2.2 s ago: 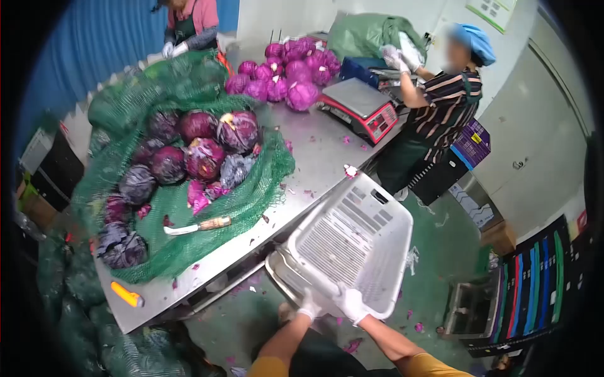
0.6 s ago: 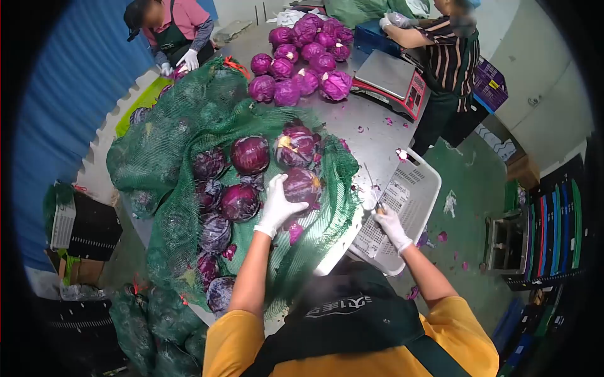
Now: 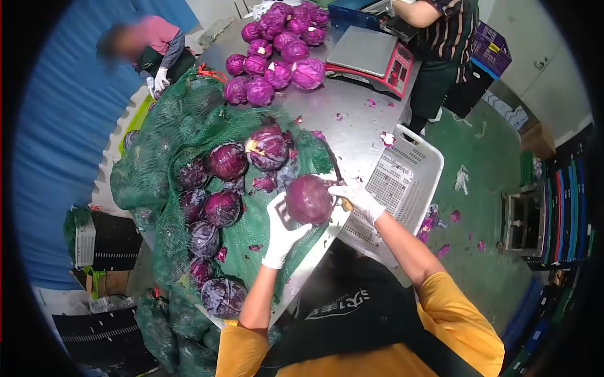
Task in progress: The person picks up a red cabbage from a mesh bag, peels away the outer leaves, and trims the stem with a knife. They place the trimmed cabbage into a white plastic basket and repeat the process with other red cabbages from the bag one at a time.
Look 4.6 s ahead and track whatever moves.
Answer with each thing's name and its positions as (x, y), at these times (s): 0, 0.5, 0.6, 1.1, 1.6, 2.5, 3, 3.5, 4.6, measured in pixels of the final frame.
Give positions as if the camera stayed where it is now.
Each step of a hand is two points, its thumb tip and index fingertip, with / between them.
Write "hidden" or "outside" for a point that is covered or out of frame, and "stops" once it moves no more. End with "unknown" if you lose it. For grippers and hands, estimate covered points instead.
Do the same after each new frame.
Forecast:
wooden-handled knife: (340, 181) (335, 199) (338, 192) hidden hidden (406, 195) (360, 187) hidden (363, 179)
red cabbage: (310, 199) (315, 210) (315, 211) (323, 208) (327, 207) (314, 205) (339, 192) (339, 190) (332, 196)
left hand: (314, 227)/(284, 195) (326, 219)/(297, 195) (331, 220)/(300, 197) (341, 215)/(300, 195) (342, 212)/(310, 191) (318, 212)/(308, 196) (355, 201)/(329, 176) (356, 186)/(333, 173) (342, 213)/(322, 173)
right hand: (328, 190)/(322, 180) (338, 206)/(334, 192) (347, 208)/(346, 193) (355, 220)/(360, 216) (351, 204)/(348, 195) (402, 203)/(405, 191) (362, 201)/(361, 194) (363, 182)/(368, 175) (375, 198)/(375, 192)

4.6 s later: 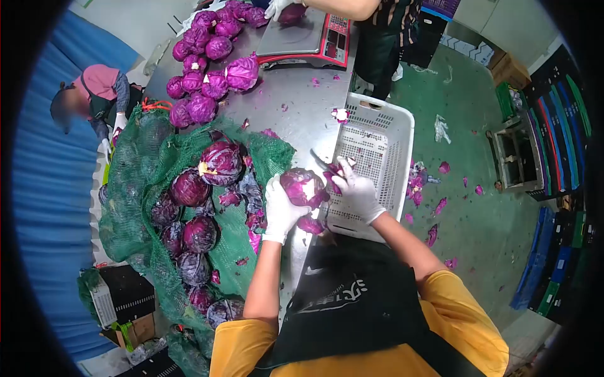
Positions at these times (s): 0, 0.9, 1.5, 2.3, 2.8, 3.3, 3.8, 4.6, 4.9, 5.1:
wooden-handled knife: (326, 165) (317, 146) (312, 152) (306, 161) (302, 167) (298, 172) (295, 178) (231, 192) (269, 184) (305, 190)
red cabbage: (301, 190) (302, 193) (300, 188) (281, 197) (231, 277) hidden hidden hidden hidden hidden
red cabbage: (200, 234) (200, 234) (200, 234) (200, 234) (200, 234) (200, 234) (200, 234) (238, 209) (257, 206) (292, 197)
left hand: (309, 208)/(276, 175) (306, 216)/(278, 172) (317, 199)/(282, 178) (281, 189)/(266, 180) (219, 291)/(222, 274) unknown
right hand: (339, 184)/(338, 178) (321, 154)/(326, 159) (303, 186)/(311, 172) (303, 178)/(300, 177) (334, 164)/(332, 159) unknown

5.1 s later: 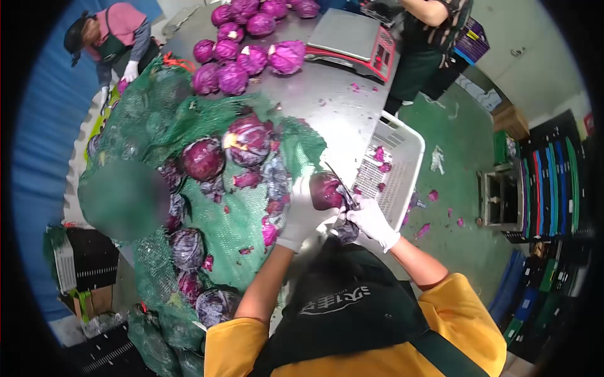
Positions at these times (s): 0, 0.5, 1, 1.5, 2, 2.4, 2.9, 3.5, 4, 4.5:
wooden-handled knife: (343, 188) (375, 165) (360, 191) (357, 180) (368, 175) (348, 165) (365, 169) (383, 175) (345, 173) (356, 169)
red cabbage: (323, 191) (324, 198) (330, 198) (332, 189) (321, 189) (328, 188) (308, 193) (318, 192) (331, 189) (332, 199)
left hand: (330, 208)/(304, 175) (342, 205)/(312, 180) (355, 202)/(326, 187) (353, 203)/(327, 173) (336, 190)/(310, 176) (349, 185)/(316, 179) (324, 198)/(295, 183) (331, 212)/(302, 170) (349, 206)/(324, 177) (341, 224)/(336, 179)
right hand: (347, 212)/(343, 206) (384, 181)/(384, 179) (370, 202)/(371, 203) (354, 189)/(355, 183) (361, 188)/(366, 177) (352, 181)/(352, 176) (369, 176)/(369, 177) (381, 174)/(381, 174) (350, 184)/(353, 176) (353, 177)/(352, 174)

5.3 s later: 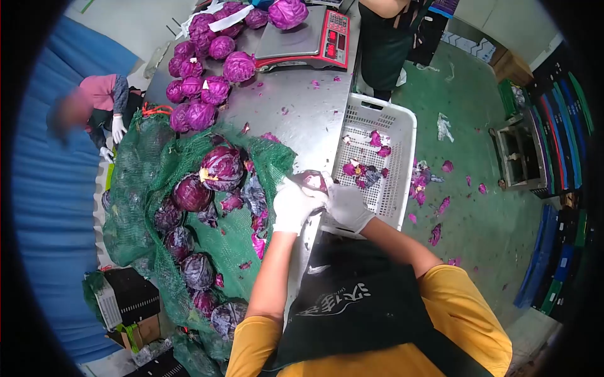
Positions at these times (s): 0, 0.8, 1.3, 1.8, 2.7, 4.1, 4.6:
wooden-handled knife: hidden (310, 176) (342, 147) (343, 143) (317, 174) (338, 135) (317, 176)
red cabbage: (310, 189) (311, 186) (304, 197) (300, 200) (305, 198) (303, 199) (315, 198)
left hand: (319, 196)/(289, 185) (328, 191)/(293, 186) (317, 213)/(280, 192) (312, 215)/(279, 191) (314, 220)/(284, 183) (316, 217)/(282, 189) (324, 217)/(300, 184)
right hand: (320, 201)/(322, 180) (320, 182)/(328, 175) (339, 162)/(342, 160) (334, 157)/(346, 151) (316, 189)/(319, 188) (339, 152)/(345, 144) (320, 185)/(324, 183)

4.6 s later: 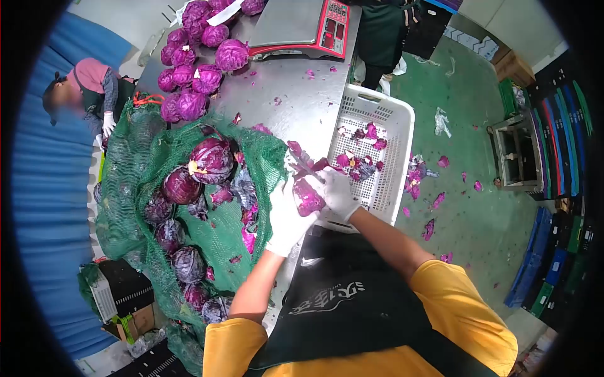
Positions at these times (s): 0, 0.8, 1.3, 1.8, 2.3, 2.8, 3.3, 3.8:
wooden-handled knife: (309, 171) (366, 157) (322, 172) (330, 135) (326, 150) (320, 167) (309, 168) (320, 153)
red cabbage: (306, 194) (280, 201) (305, 185) (304, 188) (307, 181) stops
left hand: (315, 214)/(291, 180) (285, 207)/(262, 191) (316, 203)/(283, 173) (312, 211)/(281, 177) (327, 199)/(281, 167) (329, 200)/(286, 170) (327, 198)/(283, 175) (327, 201)/(282, 176)
right hand: (312, 180)/(316, 178) (362, 163)/(377, 155) (319, 181)/(323, 172) (333, 138)/(338, 146) (320, 185)/(323, 169) (324, 173)/(327, 170) (316, 182)/(326, 171) (330, 169)/(330, 164)

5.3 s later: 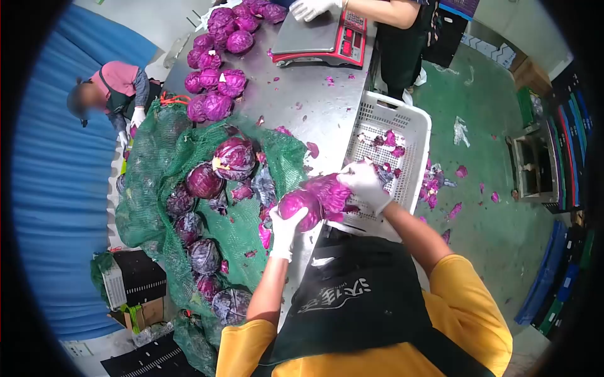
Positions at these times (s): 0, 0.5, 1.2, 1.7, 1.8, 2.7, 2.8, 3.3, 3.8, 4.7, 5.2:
wooden-handled knife: hidden (316, 188) (356, 163) (394, 140) (401, 140) (355, 175) (359, 172) (332, 189) (365, 156) (312, 187) (325, 186)
red cabbage: (299, 210) (295, 203) (321, 196) (311, 210) (305, 204) (305, 193) (309, 195) (301, 195) (301, 201) (300, 195) (306, 200)
left hand: (303, 210)/(281, 202) (288, 199)/(282, 199) (308, 205)/(310, 189) (303, 204)/(310, 191) (305, 211)/(305, 191) (292, 196)/(306, 187) (303, 201)/(311, 190) (297, 213)/(291, 188) (296, 215)/(290, 193) (317, 208)/(285, 187) (322, 215)/(291, 194)
right hand: (342, 175)/(343, 178) (315, 203)/(316, 195) (347, 184)/(348, 185) (386, 158)/(387, 159) (394, 155)/(398, 152) (352, 186)/(347, 182) (354, 182)/(350, 181) (324, 209)/(322, 180) (363, 174)/(368, 155) (325, 194)/(330, 193) (329, 201)/(334, 193)

